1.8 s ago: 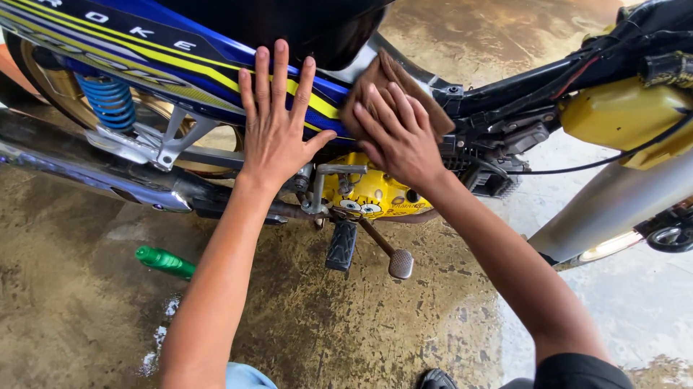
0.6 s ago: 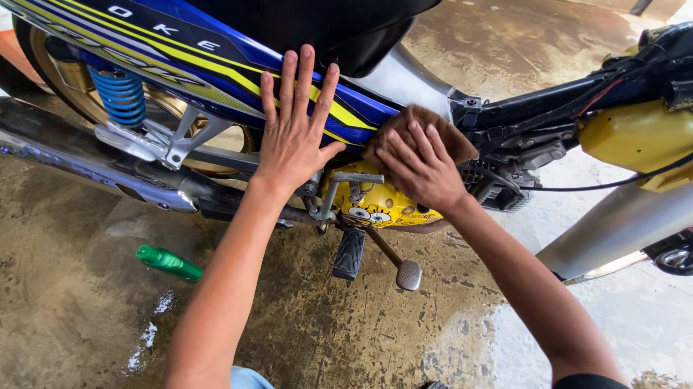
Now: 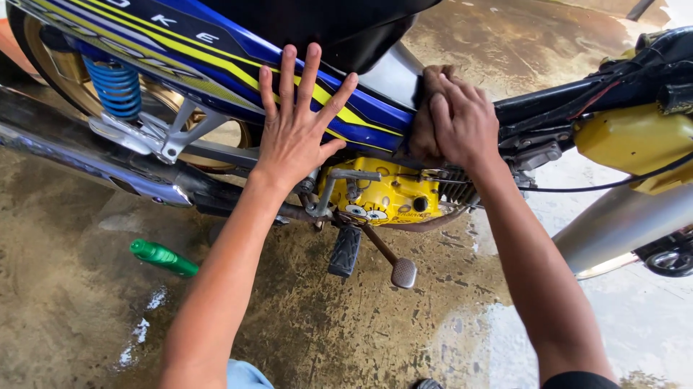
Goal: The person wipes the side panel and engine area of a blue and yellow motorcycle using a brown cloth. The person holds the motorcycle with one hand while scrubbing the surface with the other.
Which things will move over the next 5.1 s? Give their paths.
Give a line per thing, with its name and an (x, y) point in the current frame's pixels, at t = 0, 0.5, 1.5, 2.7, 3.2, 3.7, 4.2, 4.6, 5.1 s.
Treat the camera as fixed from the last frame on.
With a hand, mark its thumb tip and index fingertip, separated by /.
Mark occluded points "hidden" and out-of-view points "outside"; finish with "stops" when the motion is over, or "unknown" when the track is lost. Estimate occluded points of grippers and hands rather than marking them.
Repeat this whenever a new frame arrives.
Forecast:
brown cloth: (435, 113) (418, 96) (401, 101) (416, 116) (403, 108) (386, 114) (405, 107) (384, 114) (376, 114)
left hand: (345, 142)/(354, 73) (349, 147)/(364, 73) (356, 149)/(365, 76) (357, 148)/(367, 78) (352, 147)/(362, 77) (343, 132)/(354, 73) (342, 140)/(350, 69) (342, 135)/(350, 71) (324, 120)/(343, 73)
right hand: (437, 95)/(443, 73) (417, 63)/(416, 53) (402, 69)/(399, 46) (405, 113)/(412, 76) (390, 109)/(395, 66) (353, 125)/(373, 74) (389, 96)/(386, 64) (368, 109)/(368, 75) (355, 112)/(352, 80)

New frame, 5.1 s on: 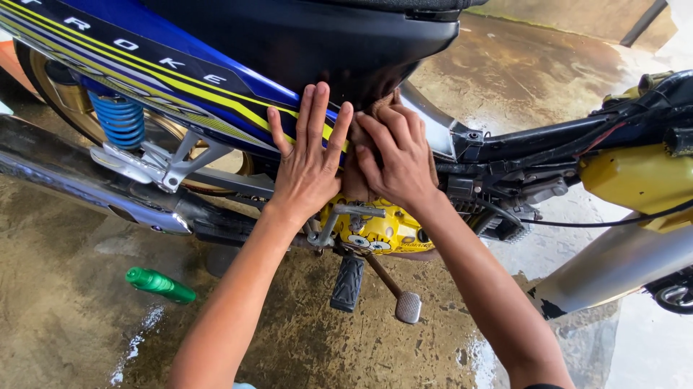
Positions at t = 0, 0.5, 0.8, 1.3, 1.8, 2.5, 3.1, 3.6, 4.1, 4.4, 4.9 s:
brown cloth: (381, 147) (414, 137) (400, 143) (413, 159) (407, 149) (395, 156) (401, 146) (415, 148) (419, 153) (414, 147) (395, 157)
left hand: (327, 147)/(348, 105) (361, 175)/(349, 100) (354, 172)/(355, 103) (350, 169)/(352, 97) (354, 170)/(352, 98) (352, 169)/(351, 99) (354, 171)/(352, 98) (352, 167)/(352, 95) (354, 168)/(354, 96) (351, 169)/(353, 96) (336, 163)/(356, 101)
right hand: (360, 144)/(358, 113) (418, 107)/(417, 85) (371, 172)/(383, 123) (376, 187)/(381, 148) (375, 169)/(395, 116) (375, 166)/(393, 117) (388, 164)/(402, 111) (397, 171)/(413, 114) (400, 176)/(413, 118) (394, 151)/(412, 105) (377, 182)/(373, 140)

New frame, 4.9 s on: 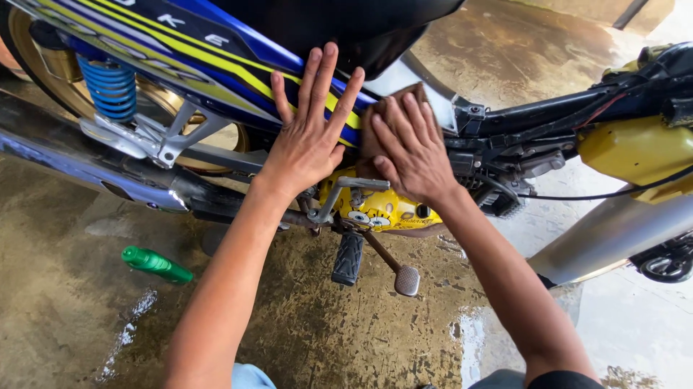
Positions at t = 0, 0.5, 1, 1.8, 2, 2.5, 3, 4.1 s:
brown cloth: (396, 132) (396, 136) (386, 134) (373, 110) (360, 98) (344, 137) (308, 162) (330, 104)
silver kick-start lever: (341, 184) (341, 184) (341, 184) (341, 184) (341, 184) (334, 198) (272, 226) (270, 232)
left hand: (336, 138)/(359, 72) (365, 153)/(368, 81) (384, 177)/(359, 75) (357, 121)/(379, 74) (346, 105)/(359, 65) (338, 147)/(331, 116) (300, 174)/(289, 149) (296, 103)/(288, 101)
right hand: (379, 157)/(375, 115) (380, 149)/(383, 106) (389, 150)/(377, 120) (374, 127)/(389, 94) (377, 169)/(390, 164) (376, 204)/(368, 215) (276, 267)/(289, 231) (329, 145)/(328, 108)

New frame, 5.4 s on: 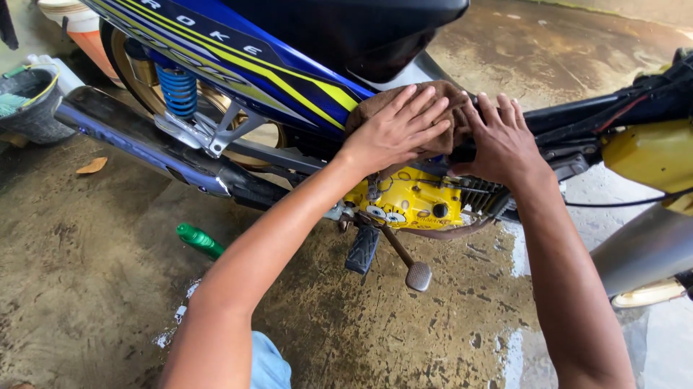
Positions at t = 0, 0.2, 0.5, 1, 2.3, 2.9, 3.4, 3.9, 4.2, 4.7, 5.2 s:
brown cloth: (409, 124) (386, 118) (350, 108) (384, 114) (327, 98) (293, 87) (361, 124) (239, 69) (263, 76) (339, 132) (333, 105)
left hand: (415, 154)/(451, 119) (392, 145)/(422, 111) (367, 126)/(382, 97) (402, 127)/(418, 101) (352, 120)/(363, 94) (309, 87)/(314, 67) (375, 114)/(409, 124) (272, 73)/(243, 34) (285, 72)/(231, 64) (357, 119)/(303, 124) (368, 105)/(333, 82)

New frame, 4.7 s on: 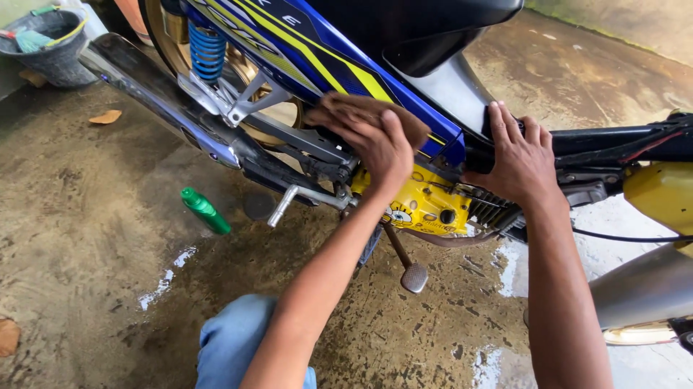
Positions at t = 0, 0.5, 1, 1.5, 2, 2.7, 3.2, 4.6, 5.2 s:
brown cloth: (368, 119) (367, 91) (395, 95) (433, 102) (457, 119) (439, 117) (438, 115) (446, 109) (464, 125)
left hand: (388, 109)/(333, 105) (401, 97)/(372, 67) (427, 116)/(425, 80) (471, 124)/(479, 85) (492, 138)/(499, 102) (452, 133)/(481, 103) (459, 140)/(465, 91) (363, 129)/(395, 60) (369, 139)/(389, 68)
right hand: (464, 186)/(494, 102) (454, 182)/(499, 99) (458, 182)/(505, 101) (486, 182)/(519, 114) (493, 181)/(530, 103) (505, 162)/(529, 103) (477, 139)/(480, 98) (413, 138)/(456, 85) (416, 159)/(455, 105)

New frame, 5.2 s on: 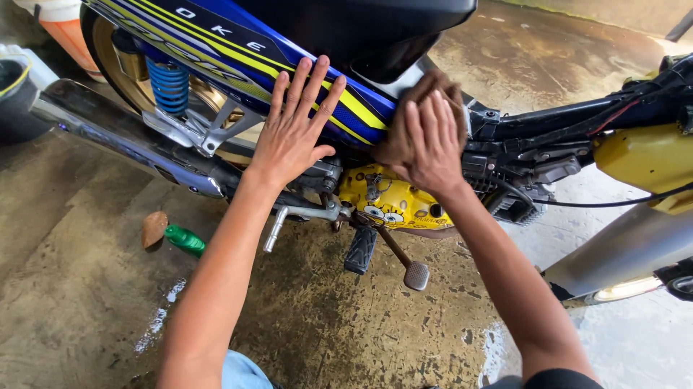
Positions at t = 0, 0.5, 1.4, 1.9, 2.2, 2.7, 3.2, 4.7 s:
brown cloth: (422, 121) (416, 111) (388, 113) (430, 134) (344, 87) (443, 129) (424, 133) (356, 90)
left hand: (333, 148)/(341, 77) (339, 147)/(334, 73) (336, 133)/(309, 61) (328, 128)/(284, 59) (285, 111)/(284, 56) (329, 122)/(290, 52) (327, 117)/(295, 54) (326, 115)/(345, 95)
right hand: (383, 160)/(411, 103) (385, 130)/(419, 73) (352, 157)/(357, 105) (393, 181)/(393, 131) (314, 146)/(306, 81) (412, 168)/(428, 110) (393, 170)/(400, 121) (343, 128)/(357, 81)

